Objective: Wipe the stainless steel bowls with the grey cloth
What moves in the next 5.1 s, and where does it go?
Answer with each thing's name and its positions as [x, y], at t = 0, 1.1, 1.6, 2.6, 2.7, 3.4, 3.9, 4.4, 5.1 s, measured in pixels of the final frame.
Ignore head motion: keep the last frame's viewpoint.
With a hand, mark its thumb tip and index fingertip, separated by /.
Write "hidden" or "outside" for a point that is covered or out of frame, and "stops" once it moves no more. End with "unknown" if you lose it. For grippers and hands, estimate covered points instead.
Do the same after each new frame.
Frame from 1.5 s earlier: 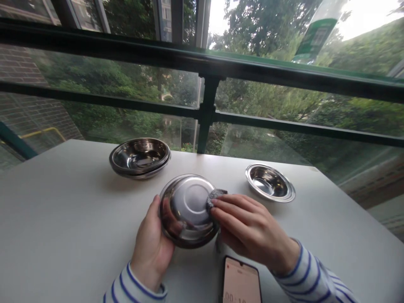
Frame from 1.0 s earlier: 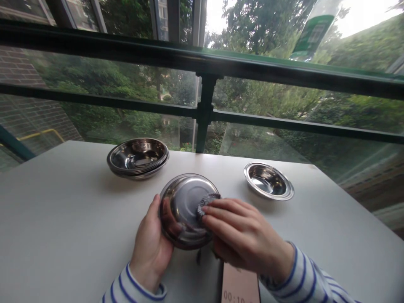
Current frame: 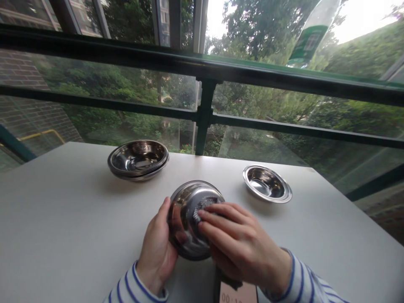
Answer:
stainless steel bowl: [197, 220] [194, 216] [195, 217] [186, 209] [191, 212] [190, 211] [194, 218] [199, 217] [201, 216]
grey cloth: [205, 209] [209, 196] [211, 196] [210, 202] [214, 196] [202, 212] [209, 196] [191, 211] [189, 209]
left hand: [174, 199]/[184, 199] [171, 198]/[181, 195] [169, 195]/[179, 192] [162, 193]/[172, 190] [162, 193]/[173, 190] [164, 194]/[174, 193] [172, 197]/[182, 196] [178, 198]/[184, 200] [180, 198]/[188, 199]
right hand: [211, 237]/[198, 223] [214, 227]/[203, 212] [216, 225]/[204, 211] [218, 228]/[205, 215] [218, 228]/[206, 214] [213, 237]/[200, 224] [209, 233]/[198, 218] [204, 242]/[190, 226] [198, 248]/[184, 229]

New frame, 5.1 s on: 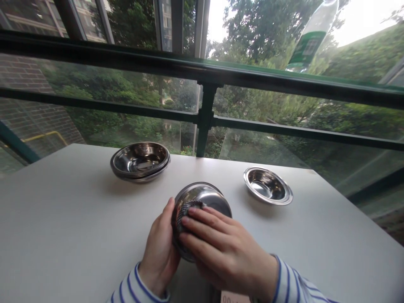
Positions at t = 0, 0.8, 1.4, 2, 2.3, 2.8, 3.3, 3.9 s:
stainless steel bowl: [201, 219] [199, 224] [203, 218] [196, 222] [203, 221] [184, 207] [186, 210] [194, 212]
grey cloth: [189, 211] [199, 197] [188, 212] [226, 266] [194, 204] [212, 239] [211, 238] [198, 206]
left hand: [181, 200]/[189, 201] [182, 201]/[188, 202] [182, 200]/[189, 205] [180, 199]/[188, 200] [183, 201]/[190, 201] [161, 192]/[171, 184] [166, 195]/[175, 187] [169, 198]/[179, 193]
right hand: [199, 250]/[184, 231] [200, 240]/[188, 220] [198, 250]/[184, 235] [209, 223]/[198, 204] [198, 245]/[185, 228] [216, 213]/[208, 189] [218, 217]/[211, 193] [201, 245]/[189, 228]

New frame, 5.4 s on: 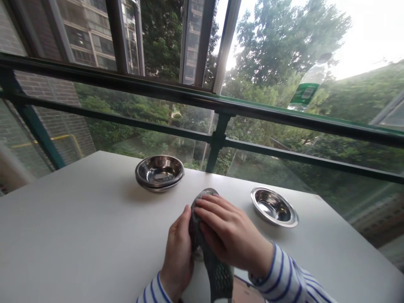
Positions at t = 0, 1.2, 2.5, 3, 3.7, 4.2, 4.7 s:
stainless steel bowl: [203, 224] [203, 214] [202, 210] [211, 212] [216, 227] [222, 233] [222, 233]
grey cloth: [215, 261] [198, 214] [259, 238] [262, 239] [282, 228] [261, 224] [245, 208]
left hand: [192, 206]/[201, 207] [181, 206]/[192, 206] [182, 199]/[189, 204] [205, 219]/[202, 230] [234, 261]/[223, 261] [237, 250]/[233, 214] [246, 222]/[245, 199]
right hand: [203, 230]/[191, 214] [197, 251]/[184, 236] [276, 217]/[268, 208] [280, 216]/[272, 209] [308, 216]/[299, 208] [285, 208]/[276, 199] [258, 178]/[244, 177]

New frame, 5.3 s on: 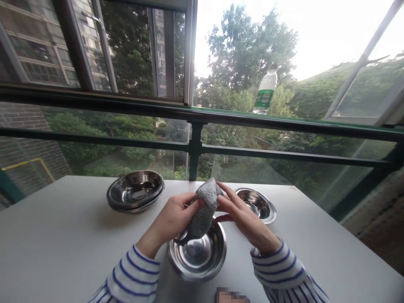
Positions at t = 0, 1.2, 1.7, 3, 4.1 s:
grey cloth: [205, 209] [206, 211] [200, 213] [199, 195] [216, 195]
left hand: [205, 201]/[210, 203] [202, 201]/[203, 191] [196, 188]/[196, 192] [187, 183]/[192, 180] [221, 218]/[217, 194]
right hand: [216, 196]/[214, 182] [226, 191]/[219, 183] [215, 223]/[216, 181] [213, 199]/[208, 185] [225, 190]/[225, 183]

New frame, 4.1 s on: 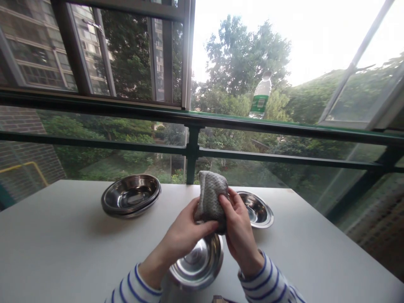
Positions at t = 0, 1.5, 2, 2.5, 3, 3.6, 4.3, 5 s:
stainless steel bowl: [195, 256] [195, 256] [195, 256] [195, 256] [194, 247] [194, 250] [196, 249] [193, 242]
grey cloth: [213, 199] [202, 216] [207, 203] [217, 228] [235, 227] [207, 244] [183, 268] [168, 251]
left hand: [218, 223]/[214, 198] [200, 196]/[197, 191] [196, 192]/[193, 189] [208, 206]/[210, 213] [173, 232]/[175, 247] [172, 236]/[177, 223] [171, 238]/[179, 225] [168, 238]/[181, 230]
right hand: [222, 194]/[223, 187] [210, 204]/[208, 193] [216, 200]/[213, 190] [225, 216]/[219, 205] [243, 216]/[237, 210] [218, 258]/[207, 242] outside/[178, 271] [169, 275]/[168, 241]

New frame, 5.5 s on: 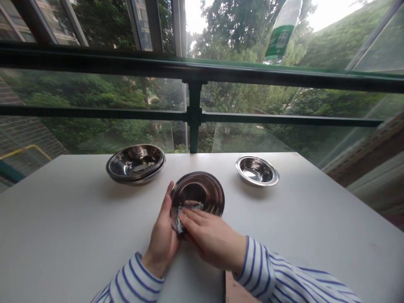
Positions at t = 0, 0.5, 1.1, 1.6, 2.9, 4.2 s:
stainless steel bowl: [198, 203] [201, 203] [203, 200] [205, 207] [208, 206] [210, 206]
grey cloth: [185, 214] [184, 217] [184, 212] [190, 223] [185, 192] [186, 210]
left hand: [170, 195]/[174, 182] [175, 195]/[182, 192] [183, 204]/[185, 198] [185, 203]/[189, 198] [192, 210]/[196, 198] [182, 199]/[193, 202]
right hand: [189, 234]/[178, 214] [185, 234]/[177, 214] [189, 226]/[182, 211] [192, 230]/[190, 231] [192, 201]/[181, 198] [194, 213]/[179, 212]

